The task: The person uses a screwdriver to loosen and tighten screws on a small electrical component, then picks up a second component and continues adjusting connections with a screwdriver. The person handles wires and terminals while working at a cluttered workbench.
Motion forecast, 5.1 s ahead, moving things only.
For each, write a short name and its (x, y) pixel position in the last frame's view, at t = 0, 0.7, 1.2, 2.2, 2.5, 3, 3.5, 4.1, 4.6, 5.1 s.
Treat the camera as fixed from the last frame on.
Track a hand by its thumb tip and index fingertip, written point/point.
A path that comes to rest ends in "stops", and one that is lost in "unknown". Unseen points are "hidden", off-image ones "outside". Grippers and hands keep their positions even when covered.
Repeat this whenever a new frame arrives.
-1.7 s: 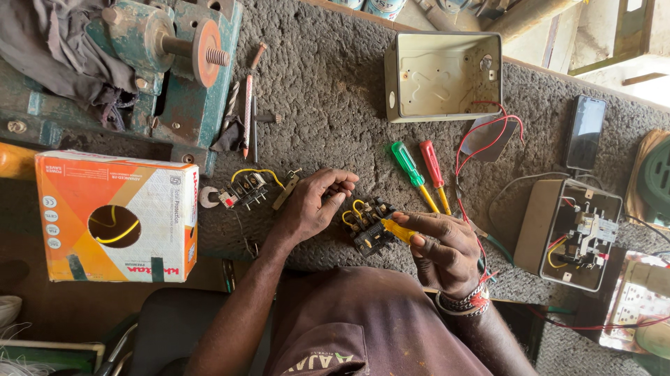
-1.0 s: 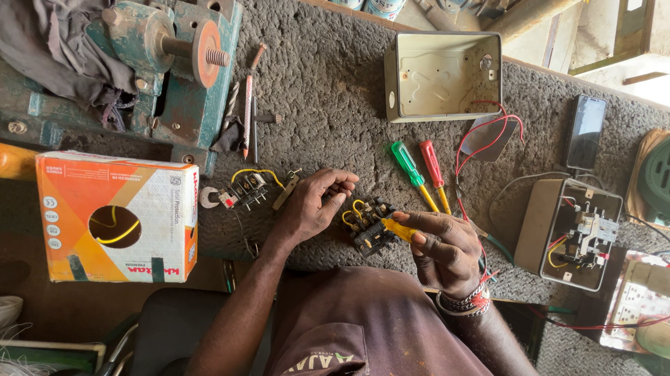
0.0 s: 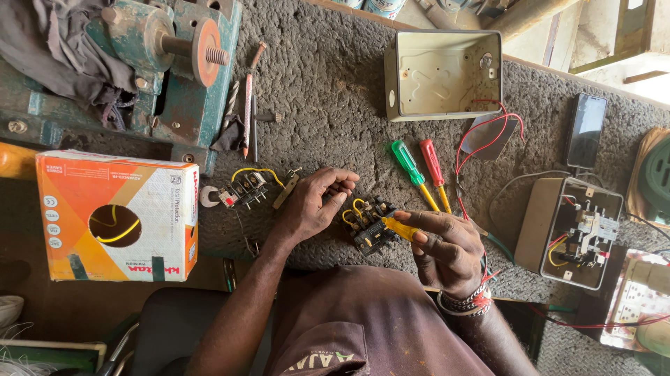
black contactor block with yellow wire loops: (371, 226) (371, 227) (377, 234) (374, 238) (368, 237) (371, 240) (369, 238) (374, 238) (377, 237) (375, 226)
left hand: (343, 194)/(354, 180) (394, 244)/(396, 217) (393, 231)/(406, 218) (392, 228)/(402, 215) (392, 228)/(407, 213) (389, 244)/(404, 221) (392, 230)/(403, 214) (390, 231)/(402, 214) (388, 225)/(400, 204) (349, 212)/(357, 206)
right hand: (413, 235)/(416, 234) (407, 239)/(416, 240) (411, 248)/(412, 229) (383, 256)/(414, 228) (384, 247)/(422, 236) (390, 242)/(428, 236) (384, 250)/(421, 229) (413, 236)/(394, 207) (413, 229)/(419, 217) (432, 213)/(421, 202)

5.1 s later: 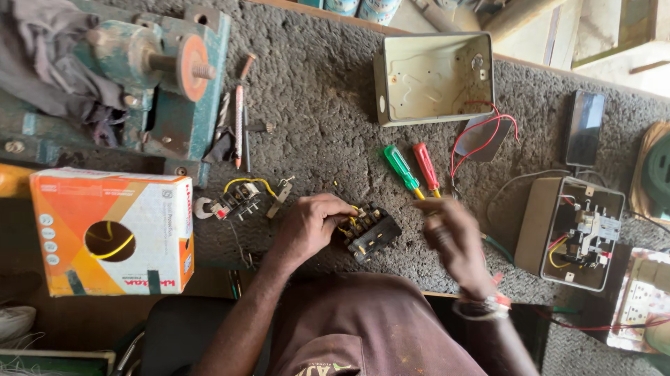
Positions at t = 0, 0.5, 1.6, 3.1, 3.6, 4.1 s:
left hand: (345, 217)/(353, 211) (335, 210)/(355, 206) (365, 262)/(355, 220) (354, 250)/(340, 207) stops
right hand: (428, 216)/(418, 205) (405, 236)/(394, 214) (410, 224)/(398, 220) (427, 195)/(430, 183) stops

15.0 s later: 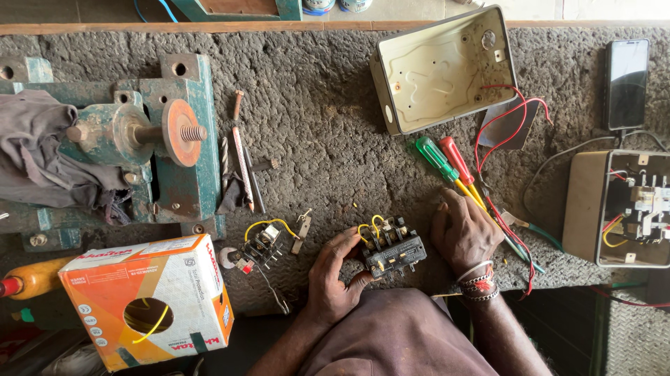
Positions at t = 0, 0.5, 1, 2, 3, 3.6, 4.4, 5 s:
right hand: (444, 204)/(444, 192) (444, 203)/(444, 191) (443, 202)/(444, 191) (444, 202)/(445, 190) (444, 201)/(445, 190) (444, 202)/(444, 189) (444, 203)/(445, 190) (434, 215)/(441, 194)

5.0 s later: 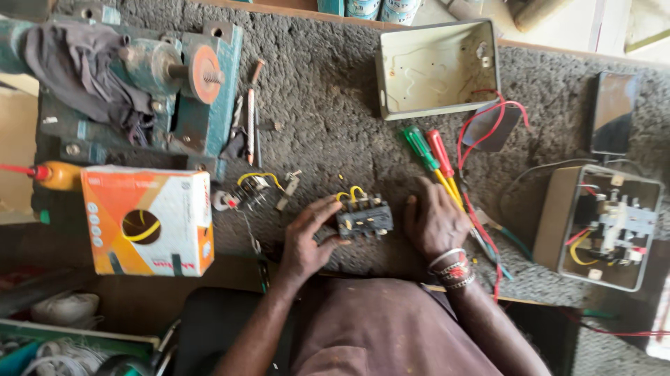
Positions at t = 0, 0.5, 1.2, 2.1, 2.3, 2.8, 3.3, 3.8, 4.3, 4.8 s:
left hand: (349, 238)/(337, 200) (354, 238)/(331, 209) (350, 236)/(330, 211) (244, 211)/(226, 177) (247, 208)/(238, 170) (248, 196)/(244, 157) (248, 197)/(237, 157) (244, 198)/(244, 162) stops
right hand: (412, 196)/(420, 178) (407, 205)/(411, 185) (406, 207)/(408, 188) (399, 203)/(400, 186) (399, 203)/(402, 186) (398, 200)/(400, 174) (396, 206)/(399, 182) (392, 207)/(391, 185) stops

